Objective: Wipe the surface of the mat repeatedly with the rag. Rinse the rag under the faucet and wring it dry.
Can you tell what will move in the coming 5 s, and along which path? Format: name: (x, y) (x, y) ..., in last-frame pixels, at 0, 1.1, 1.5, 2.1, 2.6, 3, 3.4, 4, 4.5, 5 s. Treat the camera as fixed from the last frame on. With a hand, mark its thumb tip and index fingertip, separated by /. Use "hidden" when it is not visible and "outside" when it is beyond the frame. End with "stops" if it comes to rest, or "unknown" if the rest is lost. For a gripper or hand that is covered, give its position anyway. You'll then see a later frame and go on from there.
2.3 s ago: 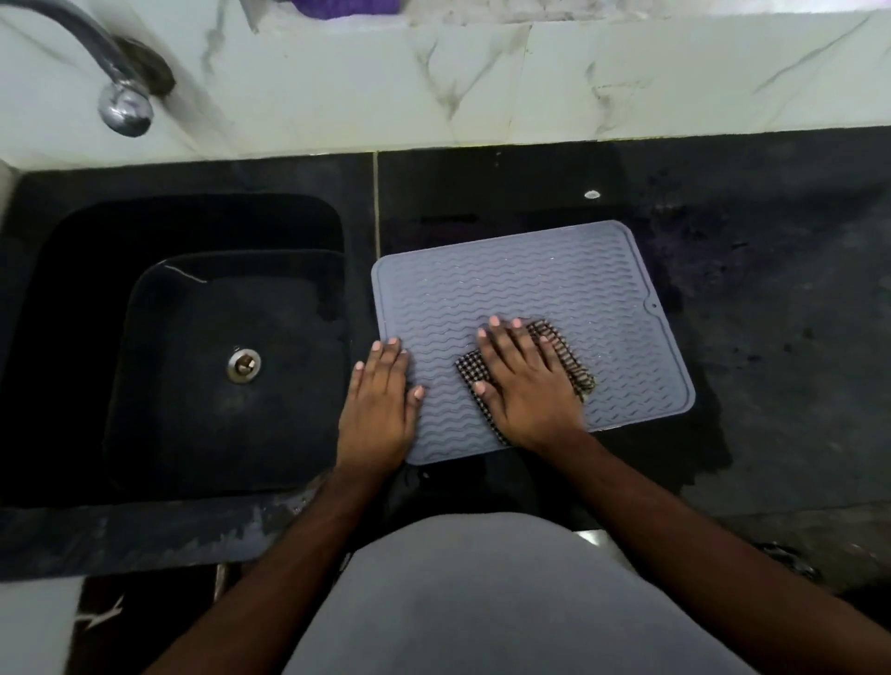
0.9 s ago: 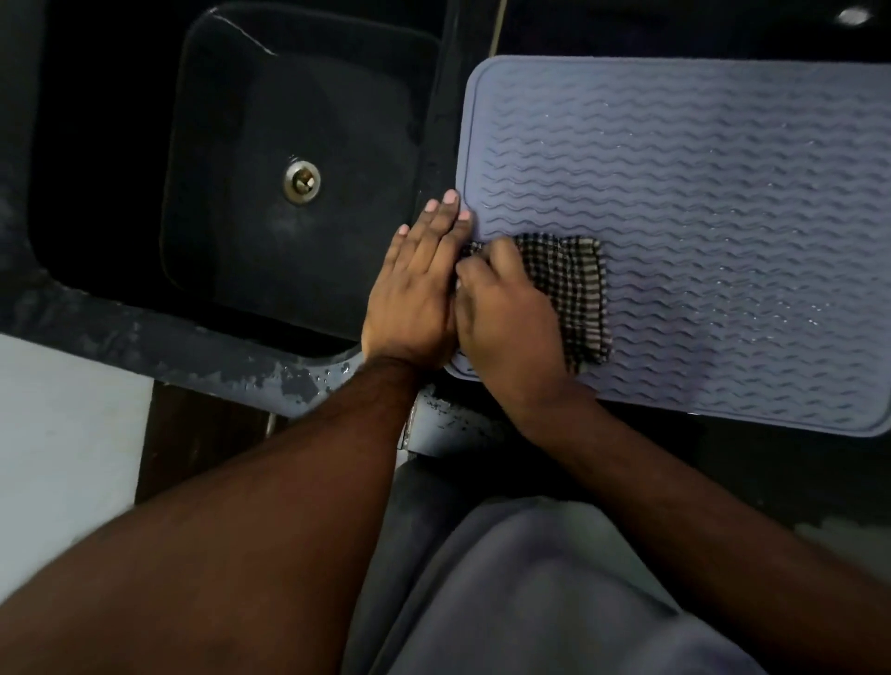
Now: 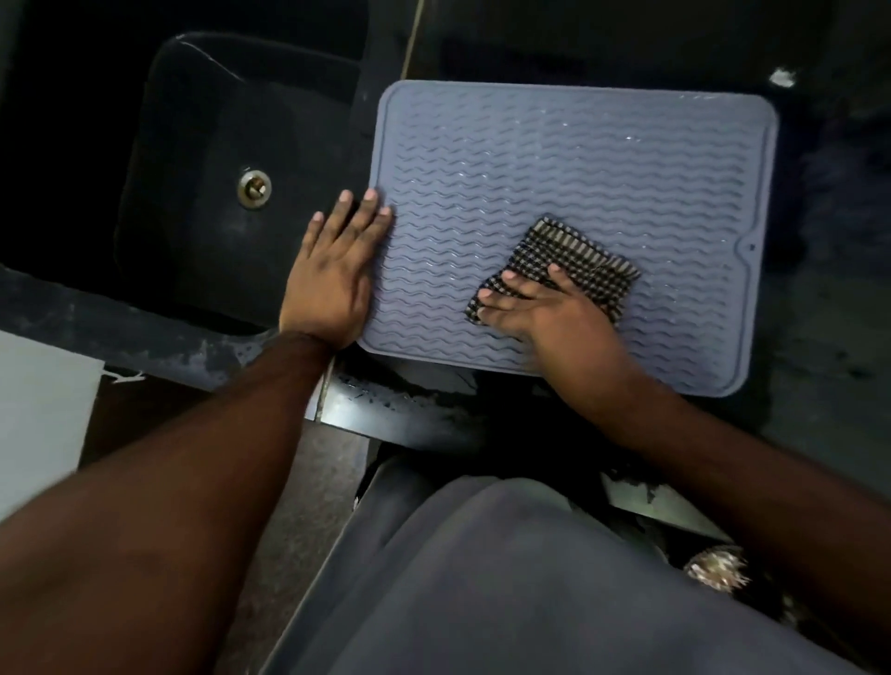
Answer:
black and white checkered rag: (560, 278) (661, 290) (455, 267) (434, 276) (449, 283) (535, 288) (676, 301) (666, 266) (476, 248) (352, 241)
left hand: (368, 264)/(383, 204) (372, 268)/(382, 208) (364, 263)/(375, 205) (356, 256)/(371, 213) (371, 259)/(383, 214) (365, 261)/(381, 217) (363, 263)/(375, 223) (419, 263)/(405, 218) (404, 234)/(410, 205) (320, 202)/(306, 206)
right hand: (523, 333)/(482, 318) (587, 337)/(599, 258) (415, 319)/(402, 246) (412, 332)/(389, 296) (390, 328)/(391, 283) (495, 330)/(479, 290) (643, 347)/(622, 308) (616, 294)/(601, 257) (446, 252)/(430, 238) (329, 210)/(332, 189)

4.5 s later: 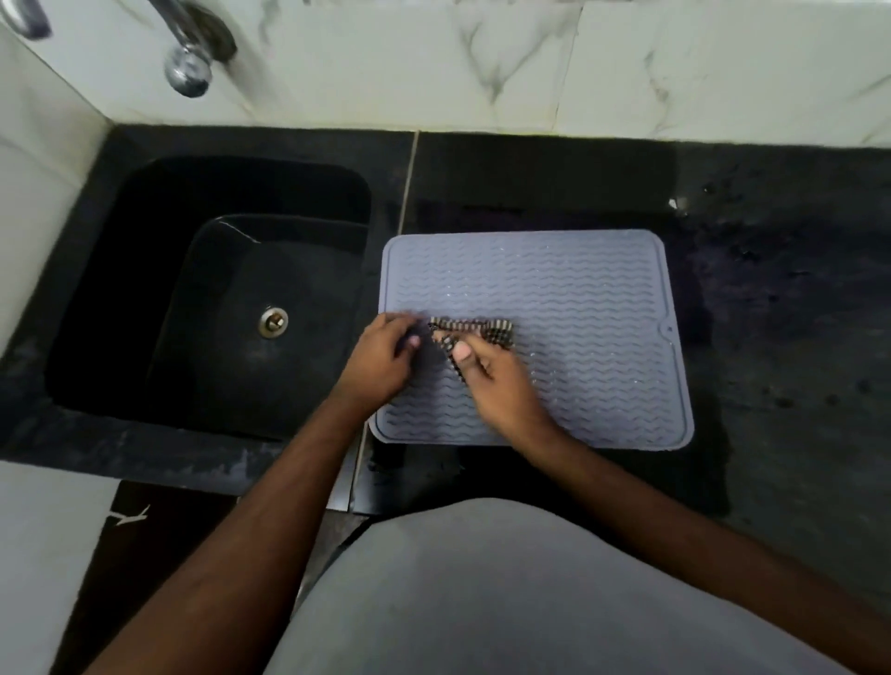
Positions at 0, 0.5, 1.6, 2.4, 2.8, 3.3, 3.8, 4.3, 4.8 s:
black and white checkered rag: (473, 342) (394, 343) outside outside (27, 147) (32, 151) (6, 163) (69, 205) (69, 156)
left hand: (415, 339)/(416, 319) (373, 319)/(358, 323) outside outside (39, 167)/outside (79, 199)/(64, 161) outside (106, 248)/(84, 227) (41, 154)/outside
right hand: (452, 347)/(437, 339) (381, 323)/(378, 311) outside outside (17, 200)/(59, 202) (69, 138)/outside outside/(6, 206) (119, 283)/(23, 143) (80, 139)/(78, 126)

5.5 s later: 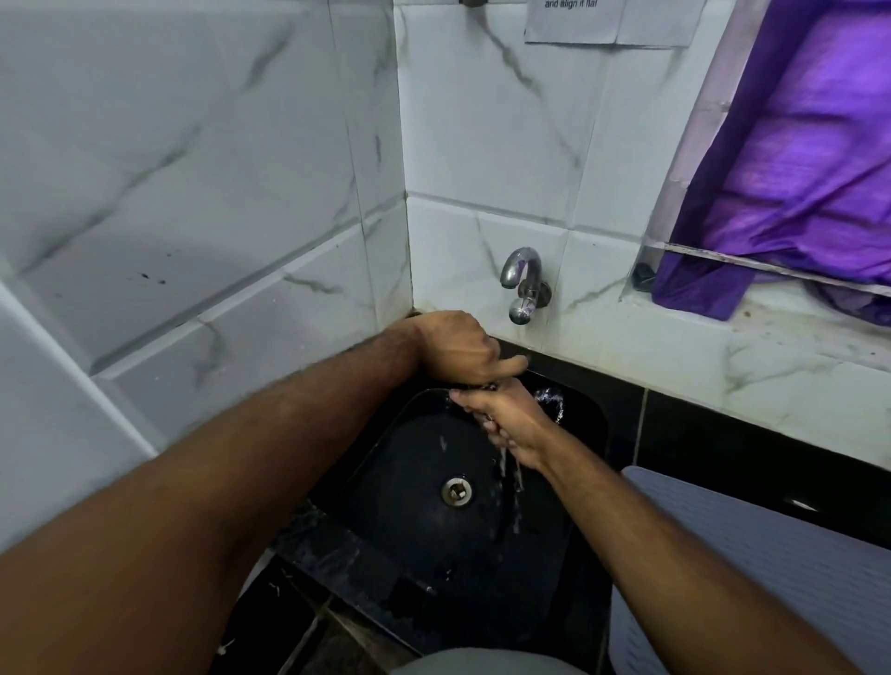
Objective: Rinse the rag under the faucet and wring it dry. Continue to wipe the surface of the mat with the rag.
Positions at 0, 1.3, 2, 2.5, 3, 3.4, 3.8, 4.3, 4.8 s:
black and white checkered rag: (489, 390) (531, 476) (769, 554) (821, 544) (835, 548) (833, 534) (825, 522) (789, 525) (767, 501)
left hand: (484, 358)/(520, 349) (527, 503)/(529, 445) (746, 486)/(739, 514) (772, 468)/(778, 495) (758, 456)/(772, 474) (830, 469)/(784, 480) (812, 460)/(814, 474) (772, 501)/(742, 511) (660, 511)/(647, 490)
right hand: (451, 392)/(467, 405) (542, 493)/(543, 459) (752, 555)/(765, 521) (860, 572)/(847, 551) (887, 504)/(859, 490) (881, 513)/(873, 491) (880, 494)/(844, 476) (799, 502)/(772, 496) (756, 498)/(757, 488)

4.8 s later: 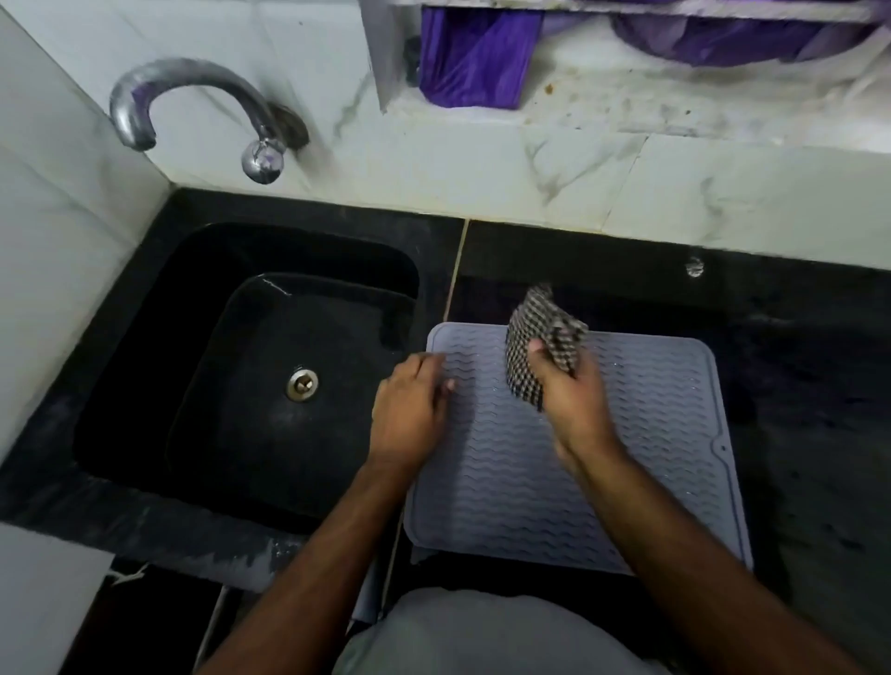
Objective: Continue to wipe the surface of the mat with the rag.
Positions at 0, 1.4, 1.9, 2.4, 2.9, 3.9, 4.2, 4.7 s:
black and white checkered rag: (540, 345) (628, 360) (490, 358) (691, 368) (568, 359) (608, 380) (450, 357) (558, 365)
left hand: (448, 377)/(442, 356) (446, 383)/(434, 352) (449, 391)/(432, 351) (448, 383)/(434, 354) (497, 404)/(435, 344) (496, 406)/(435, 341) (487, 407)/(450, 345) (497, 405)/(434, 342)
right hand: (530, 345)/(532, 334) (611, 382)/(630, 353) (475, 389)/(457, 353) (685, 385)/(670, 369) (566, 377)/(546, 337) (625, 381)/(611, 349) (461, 352)/(444, 324) (571, 366)/(557, 335)

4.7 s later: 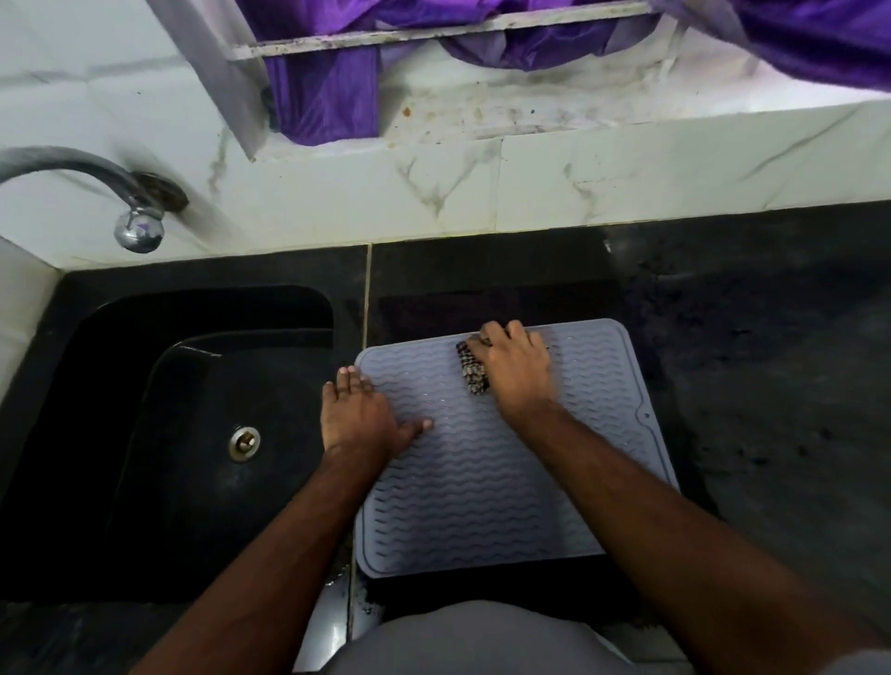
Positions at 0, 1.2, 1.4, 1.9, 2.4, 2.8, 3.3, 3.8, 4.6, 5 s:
black and white checkered rag: (477, 363) (456, 374) (542, 366) (500, 369) (401, 387) (522, 380) (623, 374) (381, 399) (545, 393) (605, 394)
left hand: (427, 416)/(357, 369) (426, 419)/(368, 377) (430, 422)/(375, 390) (435, 421)/(389, 384) (451, 441)/(417, 412) (474, 446)/(414, 410) (470, 448)/(412, 406) (457, 467)/(414, 413) (463, 465)/(405, 399) (468, 467)/(409, 404)
right hand: (489, 361)/(471, 336) (459, 372)/(440, 350) (545, 356)/(529, 338) (513, 372)/(499, 347) (390, 376)/(398, 362) (513, 369)/(512, 352) (637, 362)/(637, 357) (389, 392)/(369, 372) (566, 394)/(533, 366) (629, 392)/(607, 362)

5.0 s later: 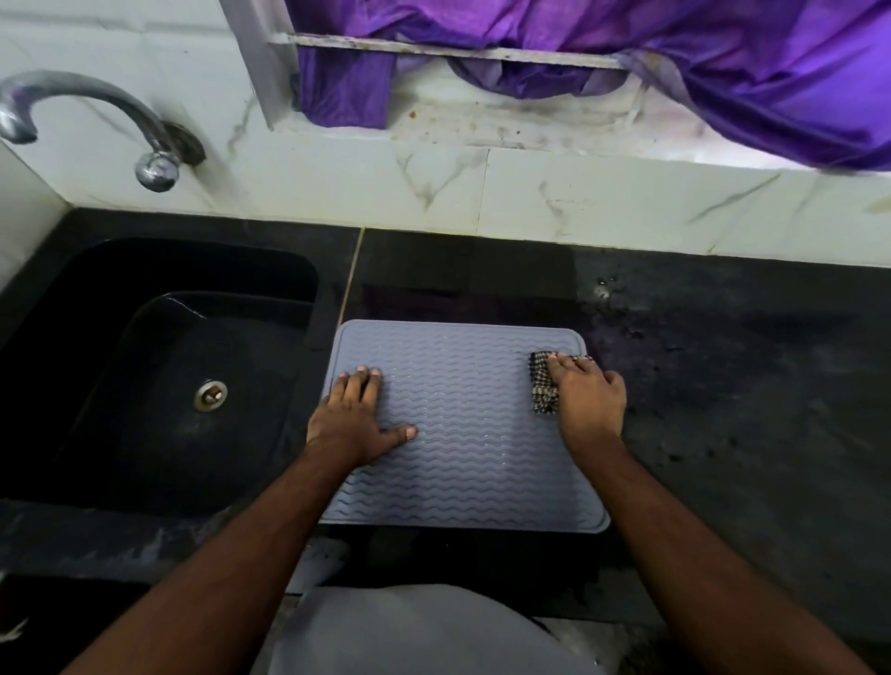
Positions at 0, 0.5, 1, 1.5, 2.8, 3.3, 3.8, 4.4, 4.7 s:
black and white checkered rag: (548, 381) (369, 380) (490, 378) (492, 370) (551, 388) (435, 409) (367, 393) (548, 391) (516, 399)
left hand: (416, 425)/(373, 365) (408, 435)/(372, 375) (415, 436)/(372, 371) (418, 435)/(373, 370) (420, 433)/(371, 376) (398, 441)/(365, 397) (392, 456)/(365, 406) (428, 429)/(366, 419) (422, 449)/(358, 394)
right hand: (569, 380)/(554, 354) (372, 378)/(366, 363) (487, 358)/(507, 361) (505, 377)/(494, 349) (573, 391)/(563, 370) (452, 407)/(436, 387) (362, 392)/(355, 375) (552, 381)/(548, 374) (537, 403)/(532, 372)

